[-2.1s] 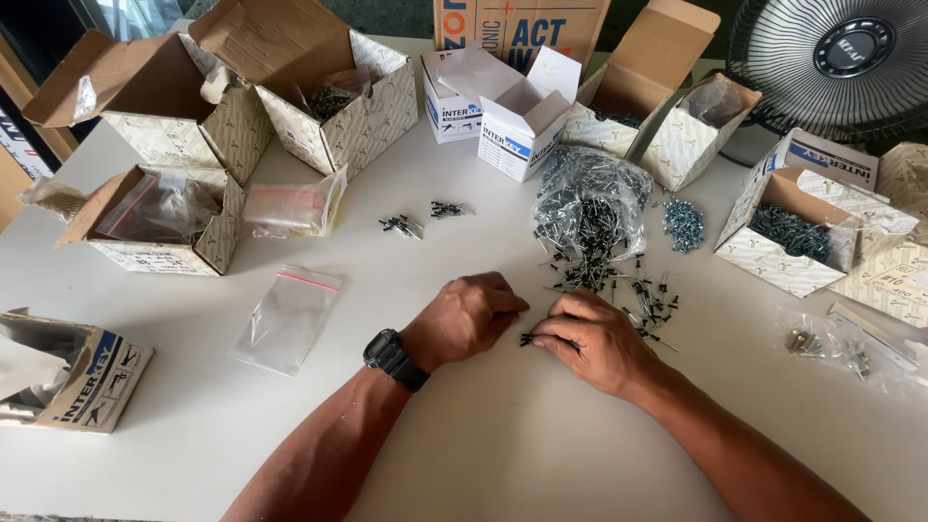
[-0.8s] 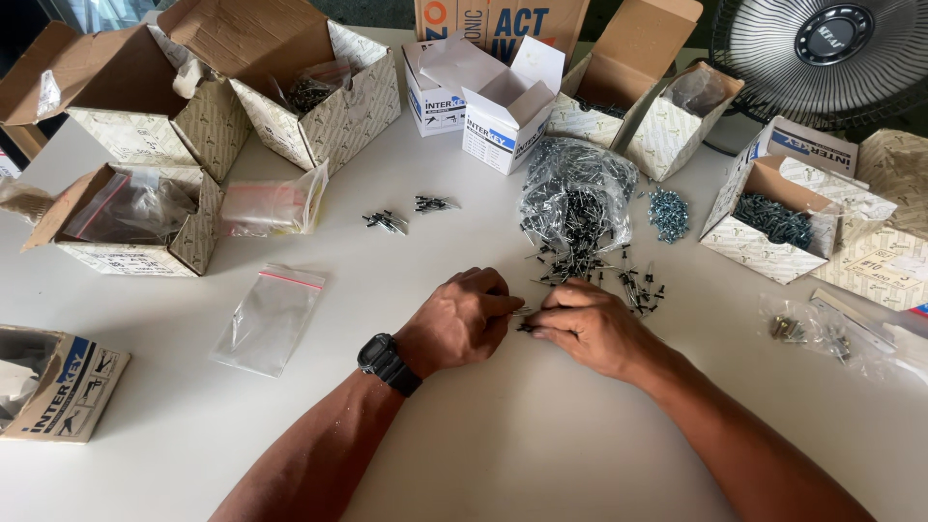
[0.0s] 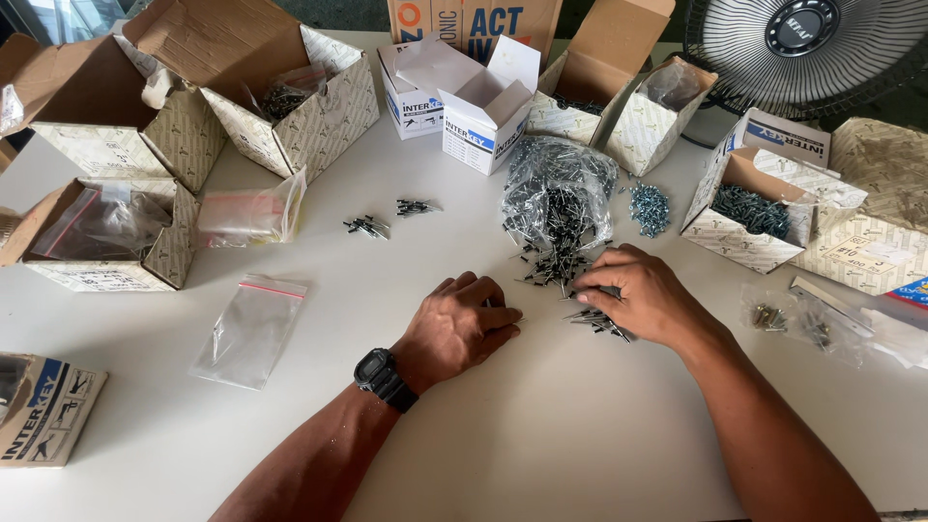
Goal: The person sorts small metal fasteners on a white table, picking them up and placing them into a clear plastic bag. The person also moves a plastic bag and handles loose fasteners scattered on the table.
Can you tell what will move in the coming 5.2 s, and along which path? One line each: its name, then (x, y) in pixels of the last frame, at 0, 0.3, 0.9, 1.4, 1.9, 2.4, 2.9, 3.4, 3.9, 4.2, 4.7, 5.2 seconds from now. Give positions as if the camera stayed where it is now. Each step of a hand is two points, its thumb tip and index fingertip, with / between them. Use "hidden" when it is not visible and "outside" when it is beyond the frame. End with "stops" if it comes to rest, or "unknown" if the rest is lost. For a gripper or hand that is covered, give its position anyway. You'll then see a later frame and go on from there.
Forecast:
first bunch of black blind rivets: hidden hidden (501, 323) (487, 324) (479, 314) (476, 315) (394, 300) (340, 249) stops
left hand: (512, 330)/(515, 322) (506, 326)/(510, 325) (494, 317)/(498, 318) (482, 347)/(482, 294) (467, 327)/(468, 302) (445, 283)/(450, 274) (241, 192)/(270, 220) (239, 188)/(267, 213) (287, 183)/(300, 208) (500, 308)/(501, 292) (504, 296)/(502, 288) (514, 307)/(529, 288)
right hand: (587, 297)/(583, 290) (587, 303)/(582, 298) (512, 325)/(512, 321) (509, 327)/(495, 294) (492, 325)/(483, 297) (485, 328)/(475, 303) (403, 305)/(396, 292) (349, 254)/(342, 242) (431, 256)/(424, 239) (578, 257)/(571, 248) (591, 299)/(578, 274) (551, 306)/(540, 298)

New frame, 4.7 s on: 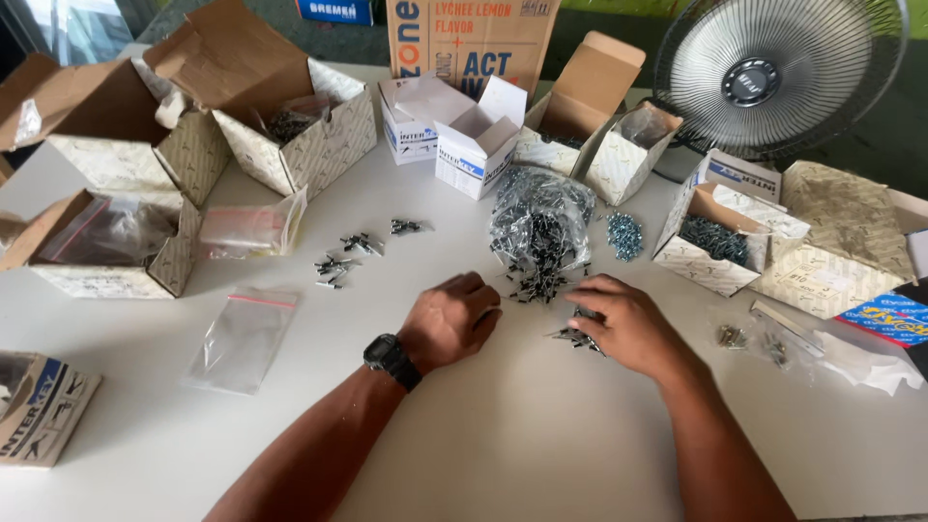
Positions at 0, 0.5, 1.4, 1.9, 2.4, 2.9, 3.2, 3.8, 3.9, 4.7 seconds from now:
second bunch of black blind rivets: hidden hidden hidden hidden (506, 320) (505, 323) (503, 328) (499, 334) stops
left hand: (495, 314)/(494, 306) (505, 324)/(519, 307) (514, 335)/(515, 335) (492, 327)/(493, 326) (495, 336)/(499, 321) (498, 342)/(511, 311) (491, 341)/(493, 325) (471, 344)/(499, 316) (468, 340)/(497, 311) (484, 347)/(504, 316)
right hand: (576, 319)/(565, 296) (539, 326)/(528, 318) (548, 315)/(536, 298) (539, 320)/(518, 316) (534, 318)/(526, 316) (537, 320)/(529, 314) (529, 327)/(523, 323) (522, 340)/(523, 326) (519, 348)/(519, 326) (506, 333)/(505, 332)

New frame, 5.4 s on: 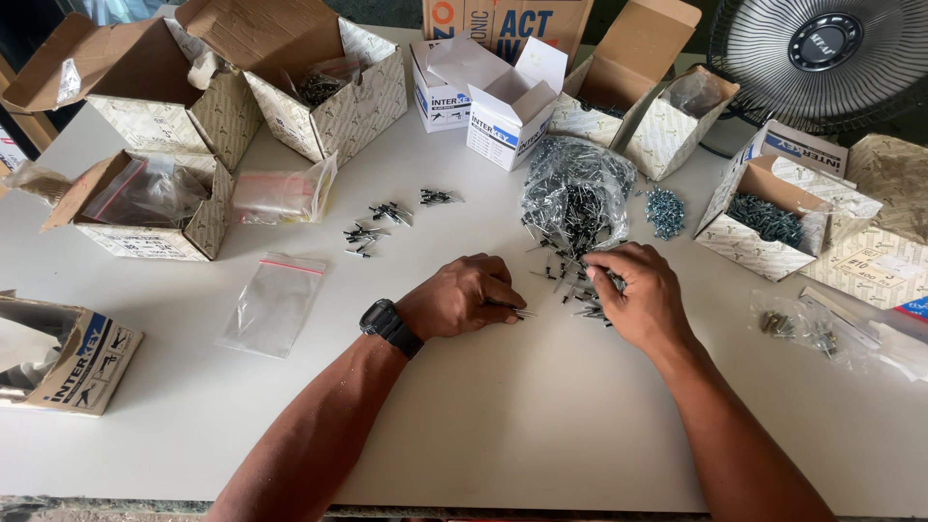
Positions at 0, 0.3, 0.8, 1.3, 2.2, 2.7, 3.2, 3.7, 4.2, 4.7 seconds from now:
left hand: (516, 319)/(527, 309) (515, 318)/(525, 311) (514, 320)/(524, 312) (512, 317)/(522, 311) (509, 319)/(518, 308) (512, 320)/(523, 291) (506, 319)/(523, 300) (507, 317)/(520, 294) (506, 319)/(508, 283) (499, 317)/(512, 275)
right hand: (597, 271)/(586, 262) (576, 275)/(558, 257) (569, 278)/(552, 250) (557, 284)/(538, 258) (546, 292)/(540, 286) (525, 301)/(517, 296) (564, 268)/(554, 255) (532, 266)/(524, 252) (538, 275)/(528, 256) (527, 292)/(517, 287)

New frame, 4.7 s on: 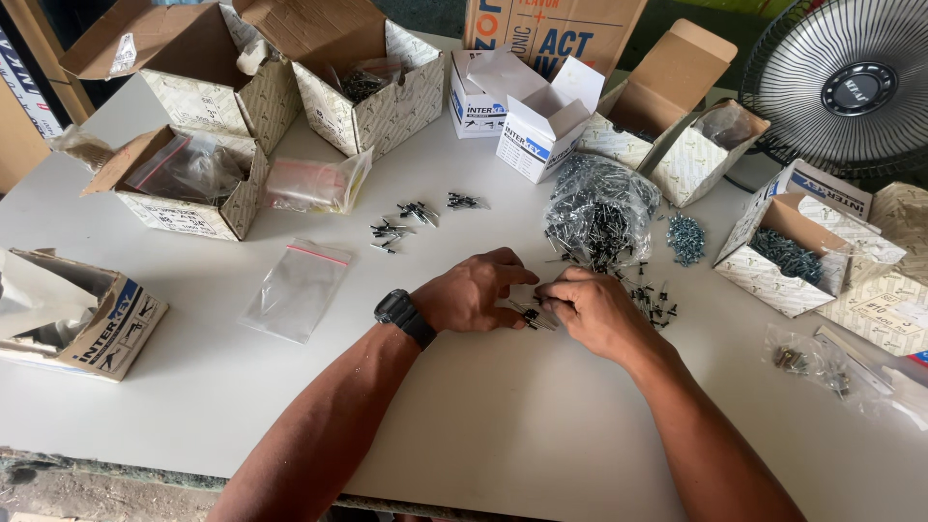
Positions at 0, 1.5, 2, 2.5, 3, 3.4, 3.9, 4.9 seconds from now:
second bunch of black blind rivets: (532, 315) (530, 315) (526, 316) (525, 315) (532, 317) (493, 304) (374, 269) hidden
left hand: (521, 325)/(537, 285) (515, 278)/(523, 267) (516, 280)/(522, 268) (516, 285)/(524, 269) (521, 330)/(535, 300) (487, 318)/(492, 297) (363, 274)/(372, 264) (417, 279)/(422, 271)
right hand: (548, 304)/(538, 299) (544, 310)/(536, 300) (539, 314)/(535, 300) (534, 317)/(538, 301) (535, 337)/(534, 313) (494, 319)/(491, 303) (382, 282)/(377, 269) (484, 305)/(478, 287)

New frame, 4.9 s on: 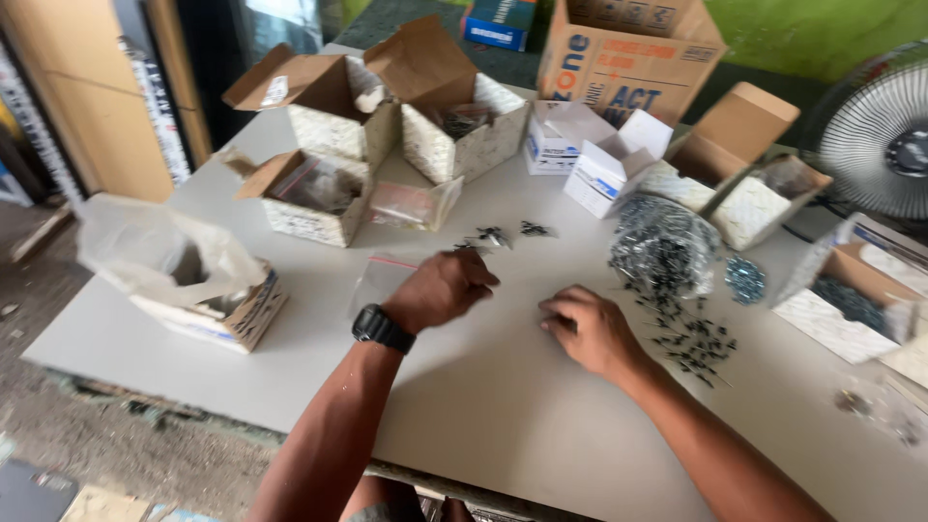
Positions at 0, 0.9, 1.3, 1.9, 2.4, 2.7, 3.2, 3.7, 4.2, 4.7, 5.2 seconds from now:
left hand: (490, 294)/(494, 287) (610, 317)/(622, 323) (597, 318)/(600, 312) (600, 327)/(600, 323) (596, 333)/(596, 332) (589, 328)/(583, 329) (613, 349)/(609, 331) (600, 350)/(609, 334) (596, 348)/(601, 326) (604, 353)/(608, 326) (604, 349)/(607, 335)
right hand: (547, 322)/(542, 306) (642, 336)/(670, 301) (629, 341)/(662, 298) (658, 355)/(654, 336) (634, 343)/(626, 340) (647, 338)/(632, 323) (635, 346)/(628, 317) (644, 332)/(644, 294) (623, 334)/(626, 300) (633, 360)/(648, 288) (617, 350)/(627, 292)

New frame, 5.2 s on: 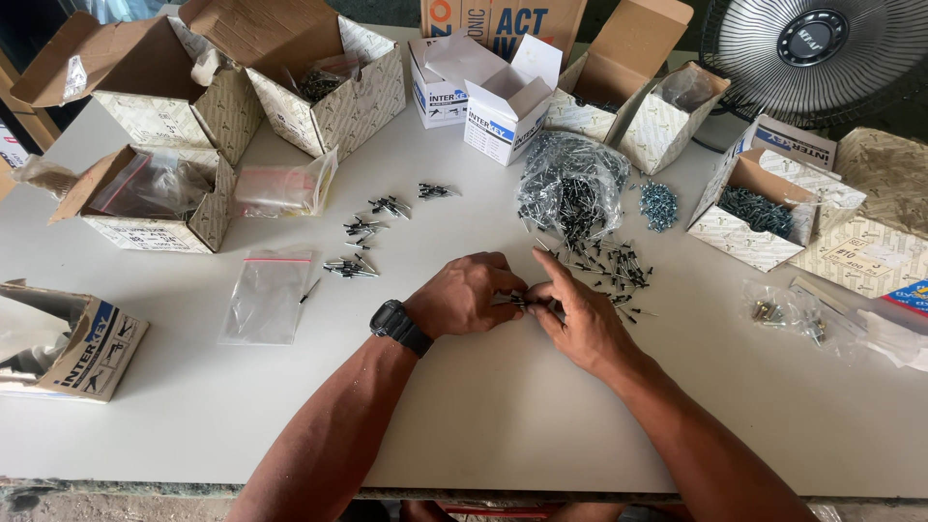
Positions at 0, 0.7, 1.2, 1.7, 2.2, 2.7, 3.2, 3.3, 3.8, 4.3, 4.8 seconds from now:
left hand: (519, 311)/(523, 296) (513, 309)/(522, 304) (495, 280)/(503, 277) (494, 276)/(503, 269) (496, 277)/(503, 273) (496, 276)/(503, 272) (497, 276)/(503, 270) (494, 276)/(501, 271) (507, 272)/(506, 272) (513, 289)/(515, 289) (512, 289)/(518, 288)
right hand: (536, 308)/(537, 246) (585, 274)/(578, 241) (570, 274)/(550, 231) (562, 285)/(550, 240) (549, 298)/(530, 252) (595, 283)/(593, 231) (580, 277)/(563, 235) (572, 281)/(556, 242) (558, 301)/(542, 250) (558, 306)/(545, 257) (555, 311)/(544, 262)

